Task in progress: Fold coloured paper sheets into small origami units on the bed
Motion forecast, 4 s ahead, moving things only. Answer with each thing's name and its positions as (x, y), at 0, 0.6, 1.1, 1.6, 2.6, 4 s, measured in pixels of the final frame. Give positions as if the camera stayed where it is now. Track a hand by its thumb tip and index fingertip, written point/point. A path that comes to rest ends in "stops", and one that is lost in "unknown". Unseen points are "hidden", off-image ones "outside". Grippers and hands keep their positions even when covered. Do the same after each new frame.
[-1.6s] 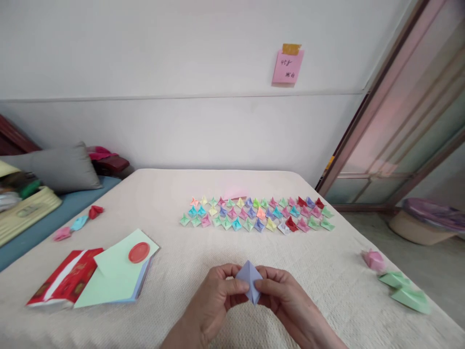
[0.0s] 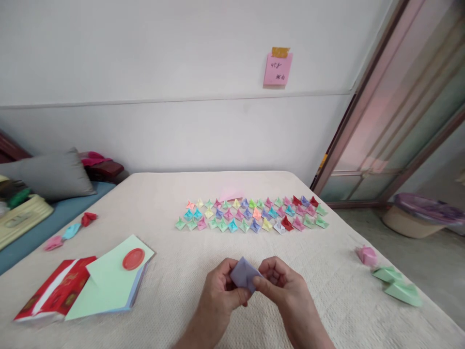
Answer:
folded lavender origami paper: (245, 274) (243, 275) (242, 278) (241, 276) (237, 280) (239, 272)
left hand: (253, 290)/(249, 276) (240, 271)/(244, 280) (239, 275)/(239, 275) (232, 272)/(233, 260) (227, 265)/(225, 266) (230, 279)/(226, 249)
right hand: (253, 276)/(259, 277) (247, 277)/(255, 295) (241, 284)/(246, 299) (241, 287)/(245, 300) (238, 291)/(244, 304) (239, 279)/(248, 294)

